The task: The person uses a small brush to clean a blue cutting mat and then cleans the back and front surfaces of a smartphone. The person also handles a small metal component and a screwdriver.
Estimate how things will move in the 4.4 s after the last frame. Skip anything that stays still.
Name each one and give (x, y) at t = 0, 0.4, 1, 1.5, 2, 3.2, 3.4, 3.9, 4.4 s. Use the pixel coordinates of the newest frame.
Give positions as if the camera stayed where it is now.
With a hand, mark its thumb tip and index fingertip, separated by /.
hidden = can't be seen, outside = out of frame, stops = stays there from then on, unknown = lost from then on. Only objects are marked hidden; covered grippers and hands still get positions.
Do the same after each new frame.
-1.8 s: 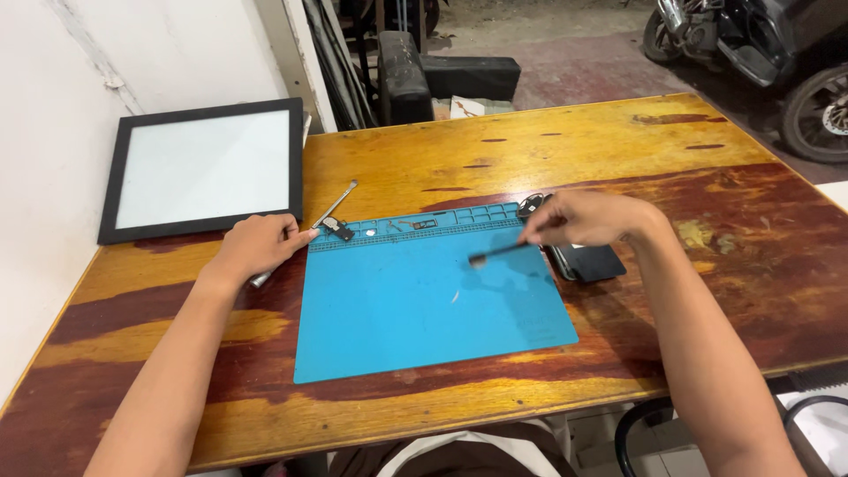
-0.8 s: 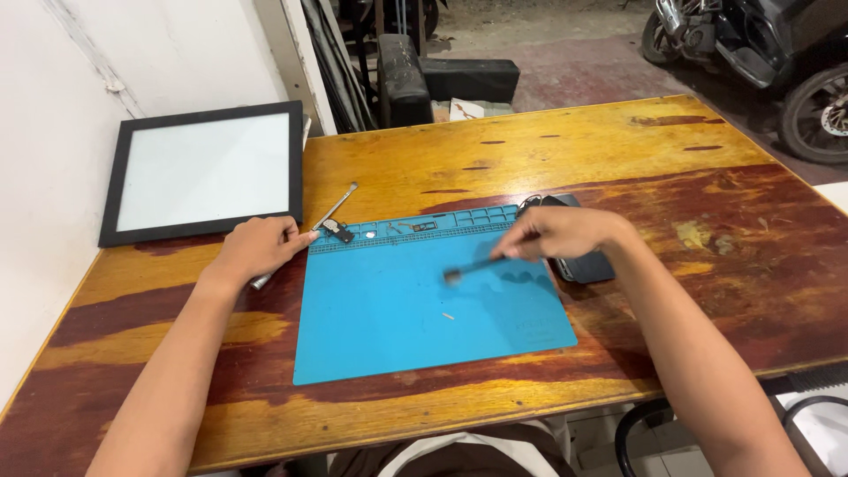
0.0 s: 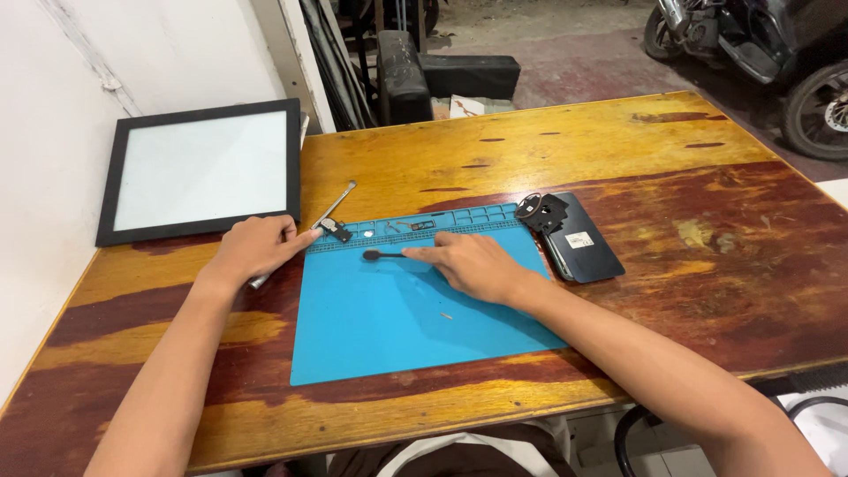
small black brush: (400, 256) (397, 244) (496, 226) (520, 208) (446, 246) (525, 212) (486, 226) (523, 212) (545, 221)
right hand: (435, 264)/(405, 249) (443, 256)/(398, 241) (529, 226)/(500, 222) (549, 210)/(531, 203) (484, 247)/(445, 241) (563, 216)/(536, 208) (521, 227)/(493, 220) (555, 217)/(533, 206) (581, 223)/(558, 215)

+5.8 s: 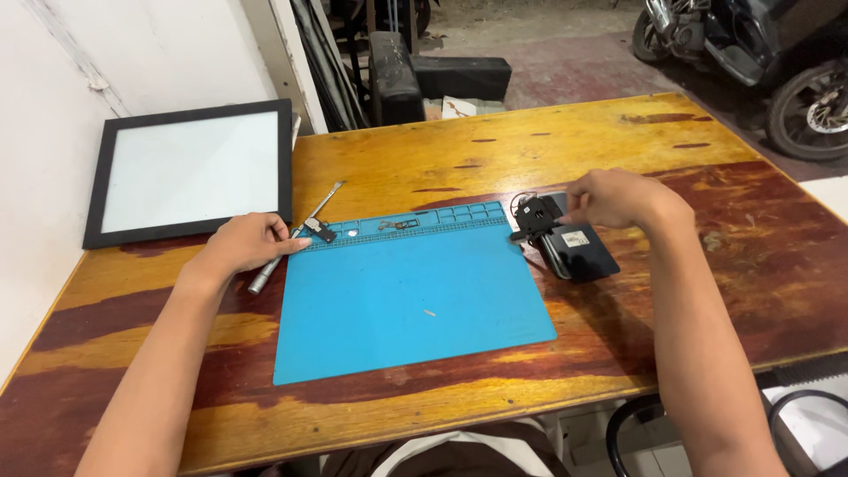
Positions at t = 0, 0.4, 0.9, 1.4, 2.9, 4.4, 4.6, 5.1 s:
small black brush: (543, 228) (423, 254) (535, 229) (466, 220) (454, 242) (503, 255) (539, 245) (471, 253)
right hand: (568, 223)/(579, 219) (450, 253)/(449, 248) (567, 227)/(544, 222) (496, 223)/(472, 206) (487, 244)/(461, 238) (539, 254)/(517, 255) (573, 238)/(549, 237) (504, 258)/(481, 251)

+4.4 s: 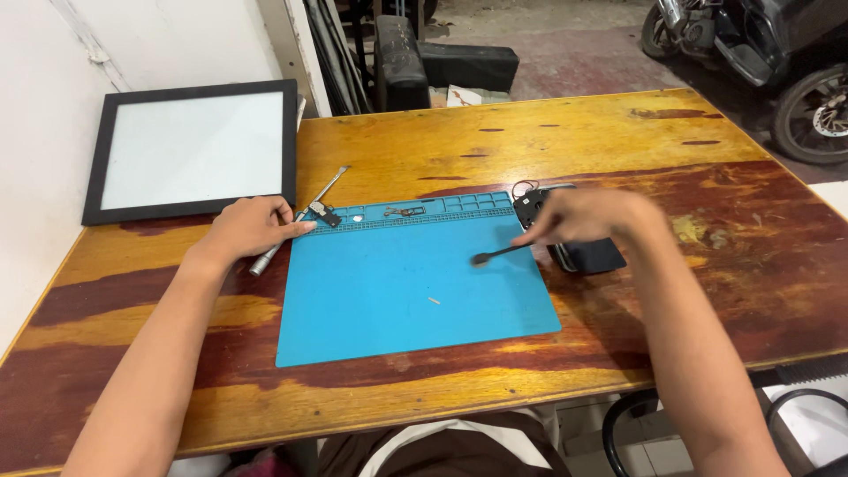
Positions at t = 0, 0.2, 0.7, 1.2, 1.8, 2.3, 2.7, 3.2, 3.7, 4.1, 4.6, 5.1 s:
small black brush: (507, 249) (544, 241) (475, 245) (552, 221) (432, 218) (424, 231) (406, 271) (390, 278) (371, 287) (387, 269) (410, 241) (392, 234)
right hand: (544, 249)/(521, 249) (579, 234)/(555, 232) (508, 252)/(486, 243) (589, 217)/(580, 216) (462, 230)/(439, 212) (466, 241)/(433, 222) (469, 271)/(414, 263) (439, 286)/(405, 274) (417, 303)/(379, 284) (426, 289)/(395, 267) (441, 263)/(413, 232) (418, 257)/(392, 230)

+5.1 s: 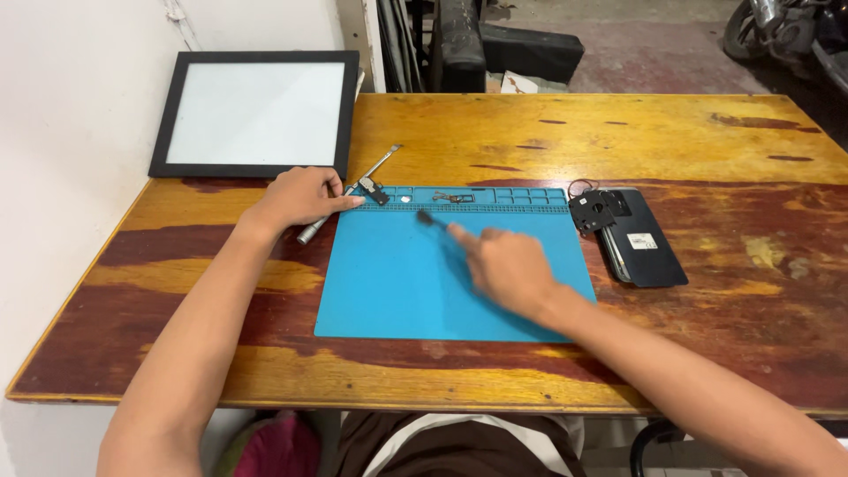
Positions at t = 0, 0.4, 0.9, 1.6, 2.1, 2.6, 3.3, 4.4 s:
small black brush: (445, 227) (436, 223) (397, 236) (386, 218) (411, 214) (566, 210) (510, 272) (531, 288)
left hand: (361, 206)/(334, 203) (361, 209)/(335, 204) (361, 208)/(333, 203) (358, 196)/(337, 200) (360, 204)/(334, 202) (365, 206)/(337, 197) (458, 301)/(465, 248) (422, 258)/(400, 251)
right hand: (468, 253)/(446, 222) (458, 256)/(433, 230) (429, 267)/(397, 245) (414, 233)/(391, 215) (446, 222)/(416, 210) (595, 216)/(591, 203) (535, 323)/(528, 281) (561, 335)/(547, 295)

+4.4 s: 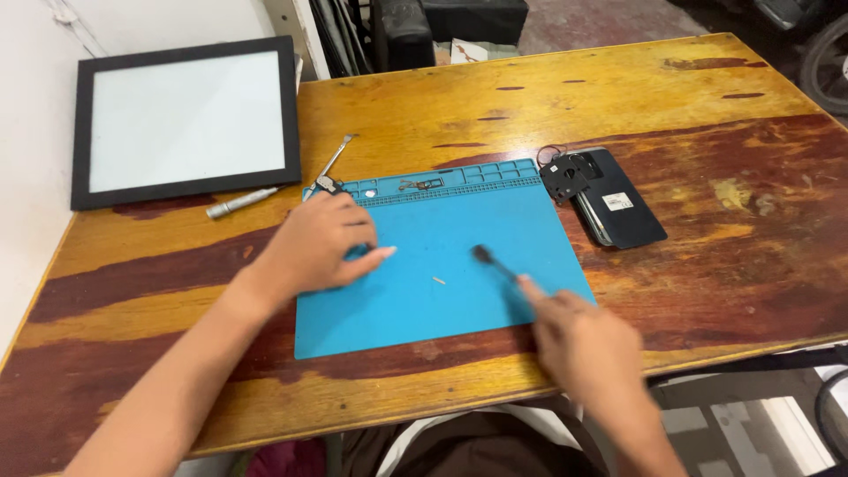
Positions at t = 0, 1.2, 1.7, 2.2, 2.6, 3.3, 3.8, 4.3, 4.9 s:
small black brush: (507, 273) (600, 268) (585, 290) (370, 359) (430, 331) (377, 357) (484, 329) (452, 321) (555, 299)
left hand: (390, 258)/(365, 254) (423, 308)/(442, 284) (422, 300)/(429, 285) (389, 266)/(390, 253) (375, 249)/(376, 240) (382, 246)/(371, 227) (388, 242)/(383, 209) stops
right hand: (544, 317)/(524, 278) (620, 312)/(611, 282) (620, 346)/(606, 304) (437, 423)/(398, 365) (484, 384)/(450, 334) (447, 403)/(407, 359) (532, 378)/(513, 338) (506, 381)/(476, 323) (602, 352)/(579, 309)

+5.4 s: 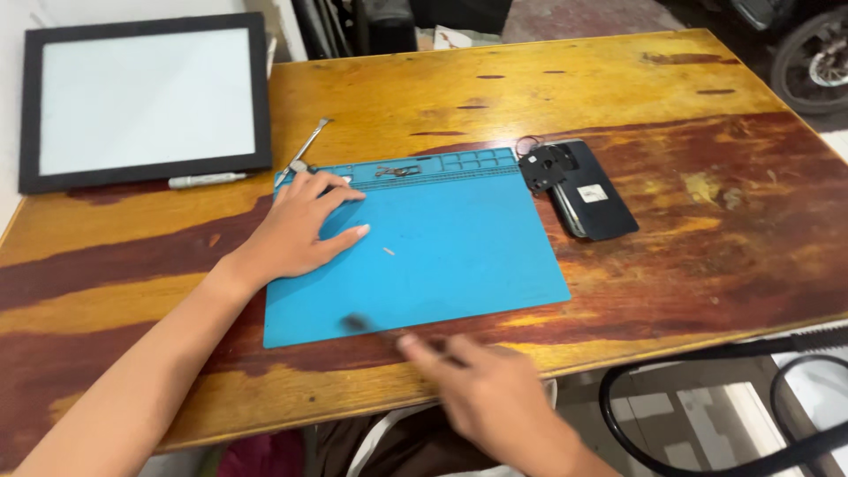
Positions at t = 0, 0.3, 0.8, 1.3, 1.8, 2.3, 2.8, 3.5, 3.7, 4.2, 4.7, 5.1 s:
small black brush: (386, 337) (468, 307) (503, 290) (470, 273) (453, 267) (548, 254) (401, 263) (462, 216) (423, 235) (502, 209) (439, 197) (474, 173)
right hand: (454, 382)/(414, 333) (515, 355)/(492, 310) (549, 349)/(525, 293) (515, 321)/(489, 277) (496, 325)/(475, 276) (578, 296)/(565, 267) (441, 305)/(412, 268) (500, 267)/(476, 222) (469, 282)/(433, 238) (532, 242)/(508, 212) (500, 211)/(446, 187) (531, 180)/(489, 159)

